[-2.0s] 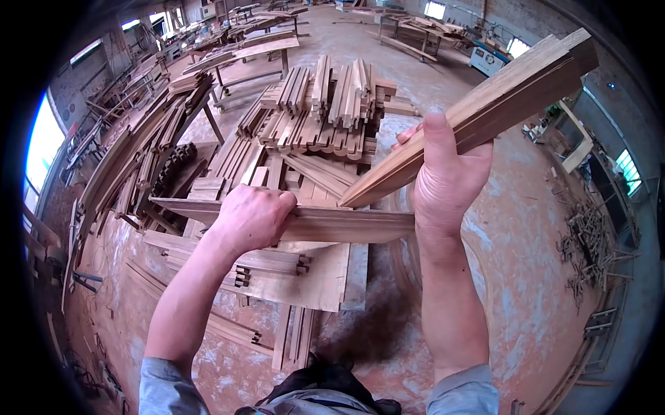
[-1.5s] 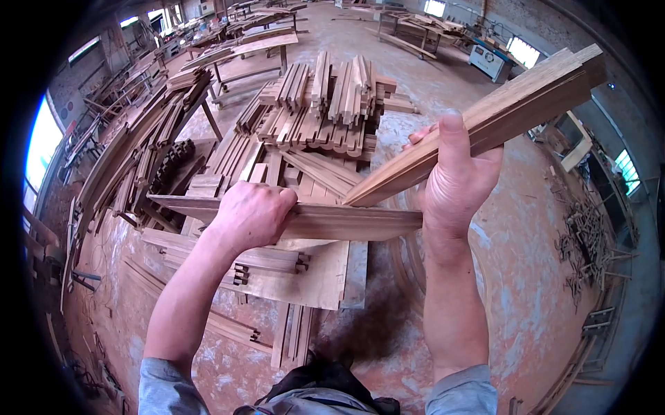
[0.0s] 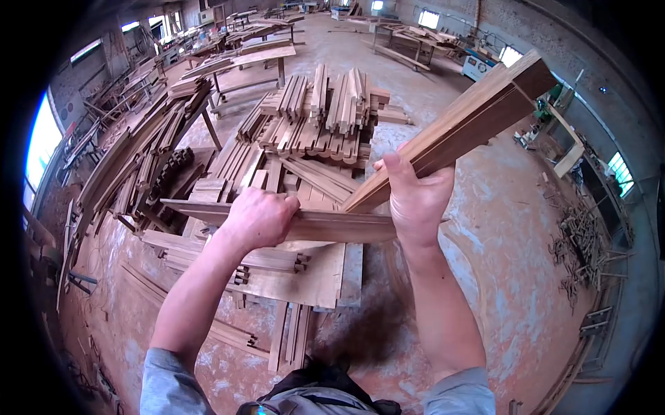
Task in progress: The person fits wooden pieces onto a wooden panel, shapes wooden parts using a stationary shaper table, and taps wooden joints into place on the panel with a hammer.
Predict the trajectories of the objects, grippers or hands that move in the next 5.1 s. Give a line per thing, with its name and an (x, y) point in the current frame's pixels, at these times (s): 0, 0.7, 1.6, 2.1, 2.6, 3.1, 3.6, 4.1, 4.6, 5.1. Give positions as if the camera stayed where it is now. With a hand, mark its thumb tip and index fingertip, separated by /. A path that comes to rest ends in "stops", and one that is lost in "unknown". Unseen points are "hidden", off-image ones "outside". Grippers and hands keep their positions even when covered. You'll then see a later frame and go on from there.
grooved wooden rail: (442, 140) (446, 166) (445, 262) (439, 259) (417, 276) (443, 245) (420, 323) (273, 402) (152, 337) (187, 342)
wide wooden panel: (312, 224) (306, 230) (287, 249) (277, 251) (271, 246) (321, 208) (333, 225) (337, 258) (277, 288) (263, 301)
claw hammer with wooden handle: hidden (196, 273) (196, 273) (196, 273) (196, 273) (196, 273) (195, 265) (189, 278) (77, 296) (98, 314)
left hand: (291, 216)/(280, 212) (296, 227)/(280, 223) (327, 251)/(314, 249) (326, 250)/(322, 249) (338, 255)/(334, 244) (320, 320)/(315, 292) (199, 297)/(183, 286) (194, 321)/(192, 319) (130, 364)/(125, 345) (143, 358)/(137, 345)
right hand: (386, 152)/(402, 147) (504, 173)/(449, 140) (485, 338)/(457, 249) (529, 323)/(470, 245) (521, 341)/(476, 264) (615, 313)/(545, 202) outside/(527, 346) outside/(315, 406) (145, 335)/(130, 317) (137, 358)/(133, 326)

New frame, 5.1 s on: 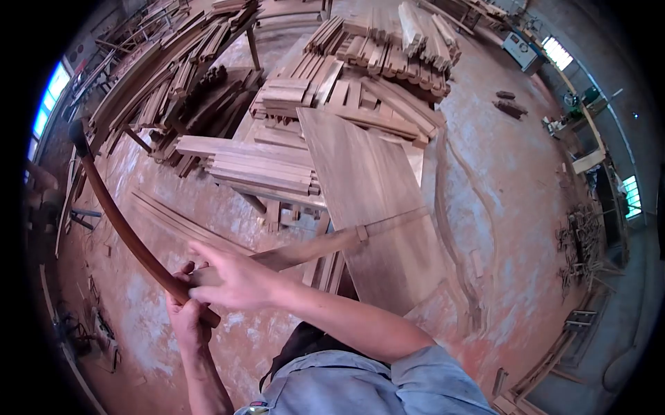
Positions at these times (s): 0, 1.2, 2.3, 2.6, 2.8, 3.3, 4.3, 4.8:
grooved wooden rail: (279, 258) (293, 268) (289, 269) (288, 270) (287, 271) (286, 272) (315, 285) (336, 263)
wide wooden panel: (372, 207) (363, 218) (393, 212) stops
claw hammer with wooden handle: (125, 233) (411, 286) (396, 283) (396, 281) (388, 285) (393, 287) (400, 289) (425, 275)
left hand: (196, 294)/(185, 276) (231, 297)/(227, 280) (236, 292)/(230, 276) (238, 293)/(231, 276) (238, 292)/(233, 277) (238, 293)/(232, 277) (324, 283)/(329, 280) (360, 257)/(361, 254)
right hand: (197, 295)/(189, 244) (403, 280)/(401, 278) (395, 265)/(388, 280) (394, 265)/(387, 280) (387, 272)/(383, 286) (387, 283)/(389, 291) (398, 278)/(392, 286) (424, 260)/(416, 269)

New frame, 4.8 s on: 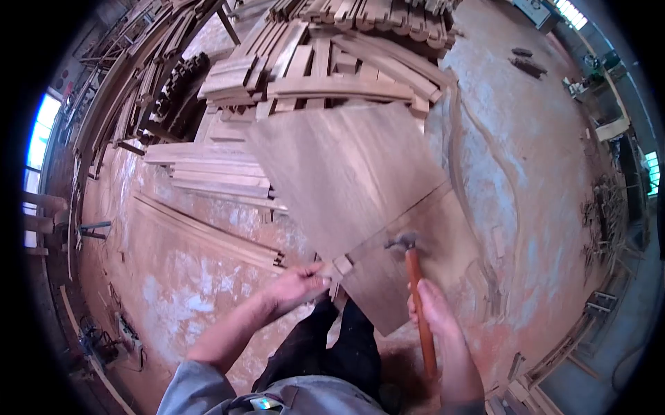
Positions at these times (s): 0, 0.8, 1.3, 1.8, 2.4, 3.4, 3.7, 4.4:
grooved wooden rail: (301, 290) (297, 288) (280, 295) (299, 293) (291, 300) (255, 391) (256, 401) (242, 402)
claw hammer with wooden handle: (420, 301) (425, 290) (479, 351) outside outside outside stops
left hand: (330, 283)/(336, 275) (326, 279)/(330, 266) (308, 282)/(306, 276) (319, 256)/(325, 255) (327, 274)/(334, 275) (297, 403)/(299, 393) (300, 412)/(300, 403) (286, 409)/(286, 404)
right hand: (419, 281)/(410, 290) (418, 280)/(419, 288) (482, 328)/(478, 331) outside outside outside stops

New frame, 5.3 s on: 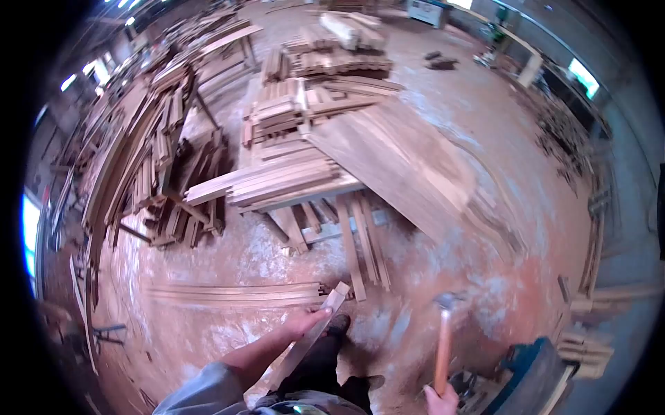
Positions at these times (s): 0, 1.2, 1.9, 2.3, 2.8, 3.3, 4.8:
grooved wooden rail: (310, 337) (463, 393) outside outside outside outside (557, 404)
claw hammer with wooden handle: (444, 351) (394, 332) hidden hidden hidden hidden hidden
left hand: (327, 311)/(327, 319) (475, 357)/(483, 365) outside outside outside outside (548, 410)/(550, 407)
right hand: (426, 389)/(433, 387) outside outside outside outside outside outside

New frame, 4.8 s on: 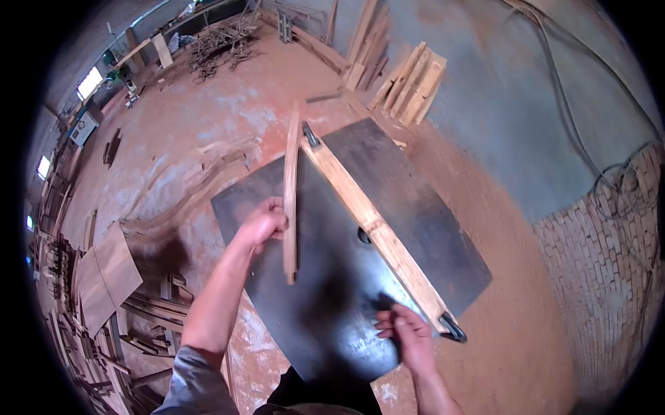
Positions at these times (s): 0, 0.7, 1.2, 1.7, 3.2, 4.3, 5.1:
grooved wooden rail: (291, 197) (430, 341) (415, 309) (392, 275) (255, 226) (111, 303) (122, 332)
left hand: (286, 220)/(291, 211) (418, 346)/(403, 320) (412, 314)/(380, 291) (382, 272)/(351, 248) (254, 248)/(265, 225) (105, 304)/(107, 299) (117, 327)/(123, 329)
right hand: (398, 319)/(391, 305) (463, 385)/(457, 378) (457, 374)/(453, 362) (431, 349)/(427, 332) (325, 302)/(318, 294) (121, 313)/(122, 311) (128, 248)/(136, 257)

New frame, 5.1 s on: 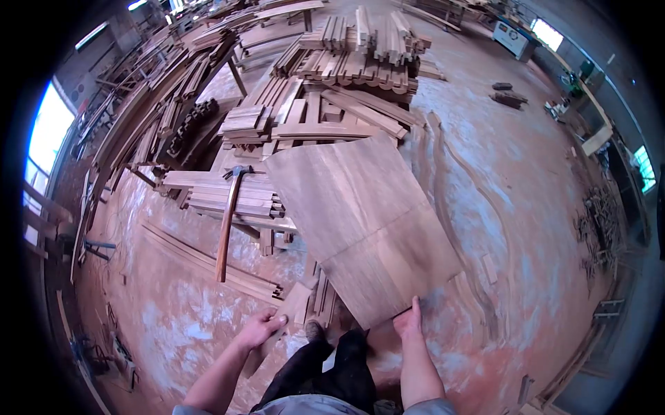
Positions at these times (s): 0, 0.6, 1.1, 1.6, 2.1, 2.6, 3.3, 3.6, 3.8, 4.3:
grooved wooden rail: (279, 327) (321, 300) (341, 319) (439, 255) (509, 259) (566, 115) (500, 8) (495, 3) (483, 1) (462, 6)
wide wooden panel: (362, 223) (360, 229) (377, 216) (382, 213) (368, 197) (364, 197) (366, 182) (368, 185) stops
left hand: (285, 317)/(286, 319) (348, 292)/(347, 291) (392, 321)/(372, 315) (445, 255)/(407, 261) (428, 252)/(391, 252) (402, 246)/(358, 192) (419, 238)/(366, 196) (421, 238)/(371, 198) (422, 239)/(373, 197) (426, 238)/(375, 197)
right hand: (416, 295)/(402, 291) (431, 300)/(415, 297) (410, 345)/(399, 345) (466, 300)/(443, 276) (584, 199)/(560, 192) (626, 96)/(573, 48) outside outside outside outside

